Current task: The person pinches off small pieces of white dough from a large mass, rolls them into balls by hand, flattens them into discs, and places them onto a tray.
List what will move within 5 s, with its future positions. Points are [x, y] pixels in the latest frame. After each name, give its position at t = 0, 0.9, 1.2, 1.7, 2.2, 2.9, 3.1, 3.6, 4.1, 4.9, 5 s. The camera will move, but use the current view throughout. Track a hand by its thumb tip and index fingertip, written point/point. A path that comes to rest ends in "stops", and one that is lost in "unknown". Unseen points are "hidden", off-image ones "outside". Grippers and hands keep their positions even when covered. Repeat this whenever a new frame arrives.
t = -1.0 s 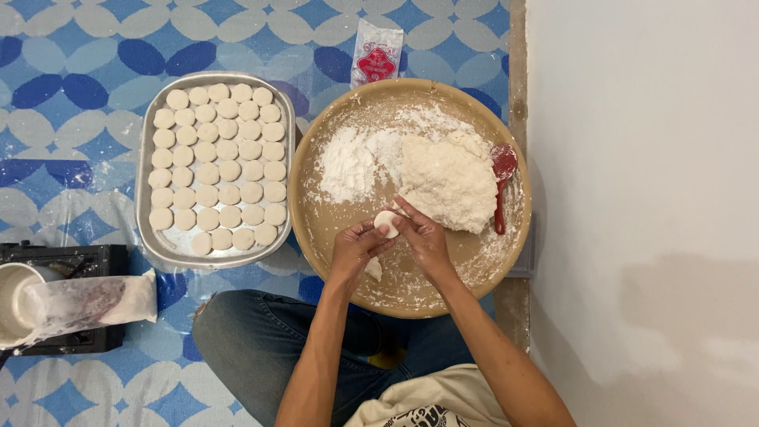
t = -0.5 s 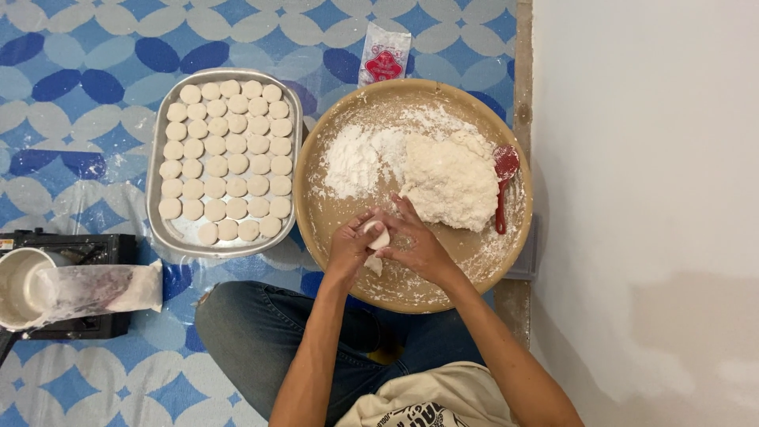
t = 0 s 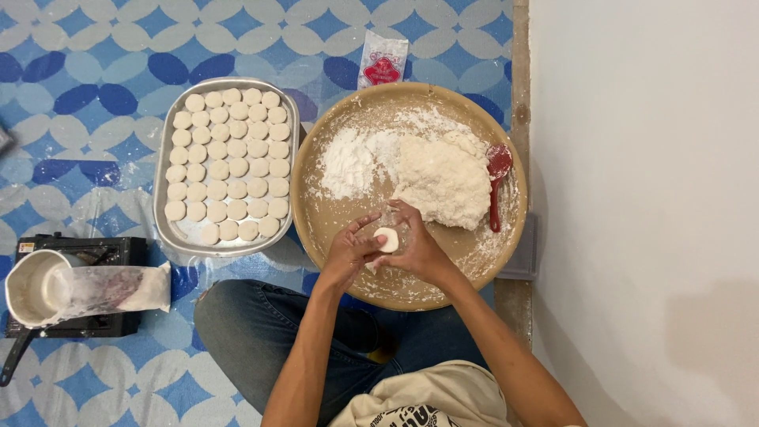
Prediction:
small white dough disc: [385, 240] [396, 249] [401, 249] [407, 251] [404, 249] [412, 248] [415, 251] [403, 234] [414, 245] [405, 241] [401, 237]
left hand: [383, 241]/[376, 216] [401, 256]/[392, 227] [396, 256]/[387, 228] [405, 255]/[395, 223] [408, 250]/[399, 230] [429, 254]/[427, 247] [428, 260]/[426, 249] [407, 235]/[401, 225] [419, 246]/[415, 236] [413, 246]/[397, 217] [409, 245]/[391, 215]
right hand: [373, 268]/[389, 223] [379, 278]/[379, 230] [381, 273]/[394, 231] [386, 271]/[401, 235] [393, 271]/[394, 230] [402, 269]/[409, 222] [414, 259]/[410, 230] [401, 256]/[411, 217] [402, 270]/[411, 222] [393, 266]/[401, 223] [398, 263]/[402, 221]

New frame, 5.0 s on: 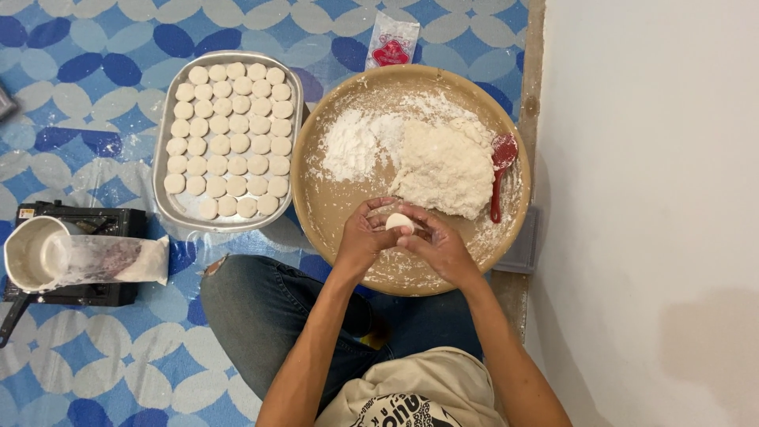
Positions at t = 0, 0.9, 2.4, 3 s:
small white dough disc: [400, 224] [213, 168] [184, 210] [184, 208]
left hand: [407, 232]/[391, 202] [207, 163]/[198, 153] [196, 218]/[179, 206] [231, 219]/[231, 205]
right hand: [395, 250]/[402, 208] [228, 169]/[230, 151] [224, 222]/[218, 206] [257, 215]/[249, 203]

